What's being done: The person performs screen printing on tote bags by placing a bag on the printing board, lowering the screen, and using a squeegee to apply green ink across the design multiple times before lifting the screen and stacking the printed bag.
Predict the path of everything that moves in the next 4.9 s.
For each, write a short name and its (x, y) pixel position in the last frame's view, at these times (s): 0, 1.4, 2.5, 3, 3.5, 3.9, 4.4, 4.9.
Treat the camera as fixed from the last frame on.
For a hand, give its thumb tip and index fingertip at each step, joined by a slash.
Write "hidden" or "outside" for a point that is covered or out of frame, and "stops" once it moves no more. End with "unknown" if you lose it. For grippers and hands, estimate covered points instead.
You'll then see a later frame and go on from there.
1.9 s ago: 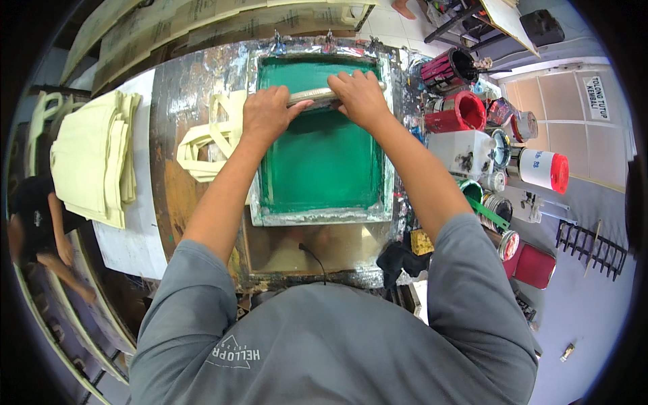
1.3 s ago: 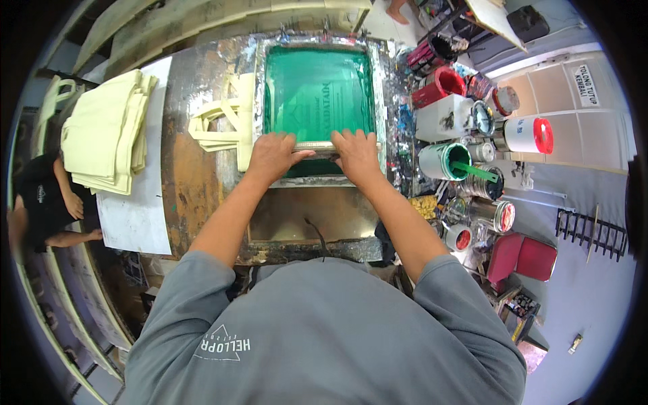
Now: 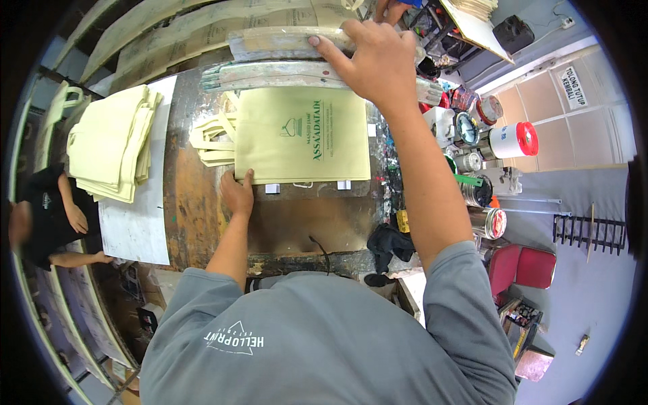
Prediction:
wooden squeegee: (314, 43) (309, 27) (312, 153) (309, 78) (310, 95) (309, 169) (312, 188) (307, 63)
green-inked screen frame: (319, 77) (315, 59) (312, 127) (311, 127) (311, 127) (311, 127) (312, 128) (312, 96)
pale yellow tote bag: (300, 136) (203, 172) (203, 172) (203, 172) hidden hidden hidden hidden
pale yellow tote bag: hidden (305, 137) (246, 140) stops
left hand: (251, 174)/(235, 174) (344, 216)/(334, 174) (230, 187)/(264, 189) (268, 168)/(265, 202) (302, 99)/(282, 94) (304, 174)/(281, 167) (271, 207)/(250, 185) (252, 145)/(226, 132)
right hand: (315, 46)/(351, 41) (320, 18)/(356, 28) (330, 155)/(325, 150) (330, 89)/(326, 69) (325, 106)/(323, 89) (326, 178)/(323, 163) (324, 199)/(320, 183) (316, 64)/(347, 56)

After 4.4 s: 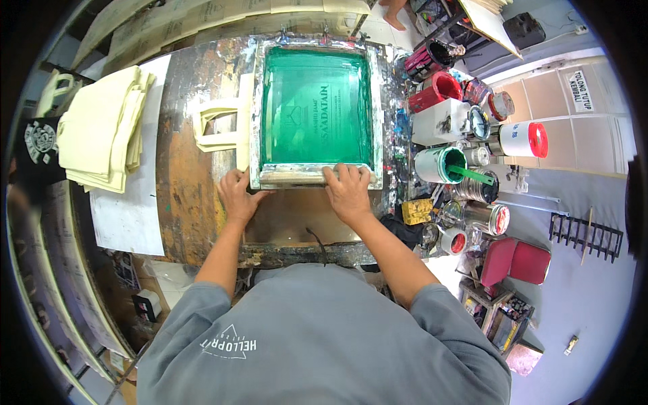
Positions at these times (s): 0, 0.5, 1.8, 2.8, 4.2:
wooden squeegee: (316, 175) (323, 41) (326, 3) (315, 161) (314, 127)
green-inked screen frame: (317, 111) (325, 79) (320, 40) (316, 110) (316, 110)
pale yellow tote bag: hidden hidden (308, 120) (246, 121) (246, 121)
left hand: (271, 194)/(248, 170) (252, 129)/(224, 115) (347, 203)/(332, 162) (228, 172)/(264, 171) (311, 135)/(285, 127)
right hand: (328, 188)/(325, 171) (335, 43)/(370, 37) outside (338, 171)/(334, 153) (337, 139)/(334, 120)

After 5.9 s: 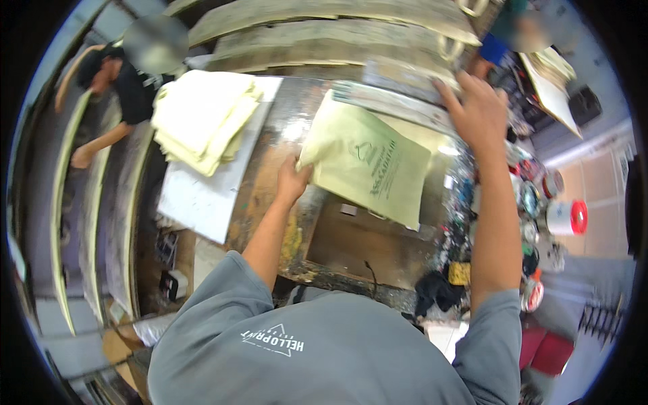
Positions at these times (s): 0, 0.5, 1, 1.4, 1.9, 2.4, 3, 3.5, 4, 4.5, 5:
wooden squeegee: (425, 83) (419, 83) (431, 75) (429, 78) (429, 81) (425, 76) (430, 81) (430, 77) (421, 80) (412, 130) (403, 167)
green-inked screen frame: (405, 107) (405, 108) (411, 99) (407, 102) (410, 103) (413, 101) (422, 112) (425, 109) (419, 108) (410, 99) (400, 157)
pale yellow tote bag: (367, 160) (243, 226) (235, 213) (235, 213) (235, 213) (235, 213) hidden hidden hidden hidden hidden
pale yellow tote bag: (205, 109) (205, 109) (205, 109) (205, 103) (204, 98) (306, 133) (386, 168) (387, 175) (391, 169) (341, 148) (341, 148)
left hand: (309, 168)/(302, 157) (195, 245)/(188, 243) (220, 131)/(204, 121) (222, 132)/(210, 137) (202, 118)/(202, 120) (351, 166)/(351, 165) (441, 182)/(434, 177) (401, 159)/(406, 134) (405, 161)/(412, 126) (376, 178)/(368, 161) (306, 170)/(342, 180)
right hand: (436, 84)/(459, 88) (444, 85)/(464, 87) (454, 75)/(472, 77) (456, 77)/(473, 79) (452, 79)/(470, 80) (439, 73)/(464, 86) (433, 75)/(460, 86) (440, 65)/(465, 86) (436, 60)/(462, 84) (439, 63)/(466, 87) (420, 181)/(428, 159)

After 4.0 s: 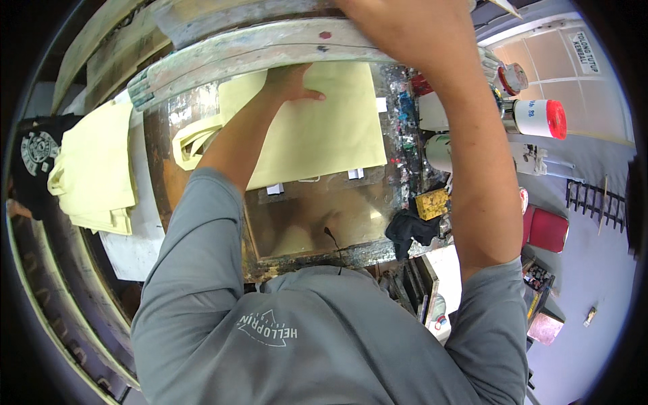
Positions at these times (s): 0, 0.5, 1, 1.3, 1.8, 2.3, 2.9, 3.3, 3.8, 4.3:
wooden squeegee: (278, 8) (302, 84) (314, 128) (315, 157) (305, 88) (298, 39) (300, 57) (308, 140) (319, 177) (301, 119)
green-inked screen frame: (299, 49) (282, 38) (306, 113) (310, 113) (309, 112) (307, 112) (307, 112) (307, 112) (307, 112) (302, 85)
pale yellow tote bag: (304, 124) (226, 143) stops
left hand: (319, 101)/(314, 56) (290, 143)/(274, 126) (196, 203)/(249, 172) (225, 199)/(268, 184) (230, 200)/(270, 191) (275, 87)/(252, 73) (301, 63)/(272, 60) (309, 149)/(280, 141) (284, 205)/(253, 181) (222, 175)/(206, 155)
right hand: outside outside (344, 136)/(344, 105) (343, 167)/(339, 142) (327, 95)/(321, 82) (321, 45)/(313, 27) (324, 67)/(318, 48) (332, 148)/(325, 129) (334, 186)/(330, 170) (315, 136)/(351, 104)

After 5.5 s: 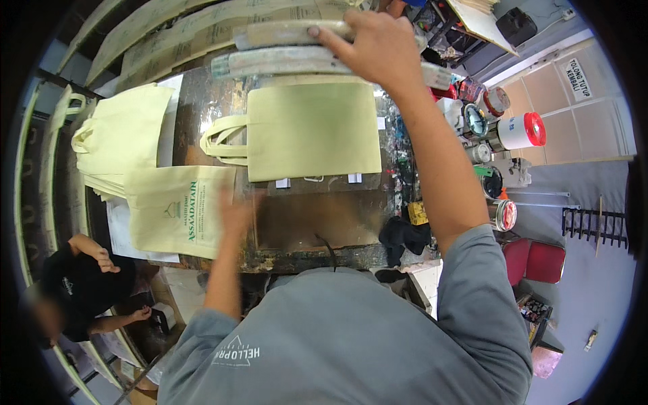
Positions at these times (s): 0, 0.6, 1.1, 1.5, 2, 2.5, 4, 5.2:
wooden squeegee: (319, 34) (314, 26) (323, 137) (323, 141) (318, 73) (315, 81) (311, 55) (305, 23)
green-inked screen frame: (324, 63) (324, 56) (317, 118) (321, 122) (320, 120) (320, 120) (316, 85) (305, 40)
pale yellow tote bag: (182, 210) (162, 226) (162, 226) (162, 226) (162, 226) hidden hidden hidden
pale yellow tote bag: (314, 132) (314, 130) (254, 133) stops
left hand: (250, 202)/(229, 186) (356, 196)/(341, 154) (224, 176)/(268, 174) (242, 182)/(275, 184) (277, 136)/(270, 153) (309, 87)/(287, 87) (255, 148)/(229, 140) (339, 204)/(327, 165)
right hand: (315, 32)/(357, 32) (317, 22)/(360, 31) (343, 151)/(344, 126) (339, 146)/(335, 138) (336, 86)/(333, 67) (331, 92)/(325, 75) (315, 59)/(353, 49) outside/(358, 8)

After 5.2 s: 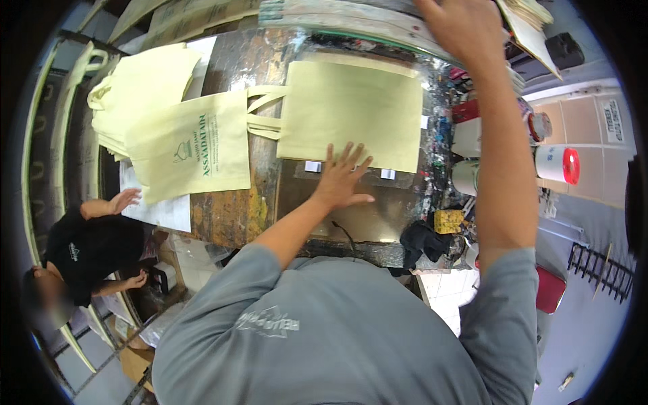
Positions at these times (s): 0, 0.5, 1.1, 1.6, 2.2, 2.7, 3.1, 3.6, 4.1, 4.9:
wooden squeegee: (375, 4) (379, 3) (360, 148) (365, 93) (365, 51) (372, 62) (400, 89) (416, 133) (382, 76) (365, 89)
green-inked screen frame: (370, 22) (377, 30) (362, 106) (358, 116) stops
pale yellow tote bag: (350, 114) (354, 116) (291, 108) stops
left hand: (367, 197)/(361, 155) (377, 183)/(365, 139) (261, 157)/(297, 162) (268, 160)/(304, 172) (327, 83)/(315, 69) (364, 64)/(361, 46) (388, 82)/(394, 66) (404, 131)/(424, 112) (373, 77)/(368, 61) (361, 93)/(337, 84)
right hand: outside/(435, 2) outside/(432, 6) (381, 163)/(380, 137) (380, 103)/(377, 88) (388, 63)/(382, 43) (391, 78)/(390, 68) (402, 109)/(411, 100) (402, 150)/(418, 146) (396, 98)/(400, 88) (388, 105)/(391, 87)

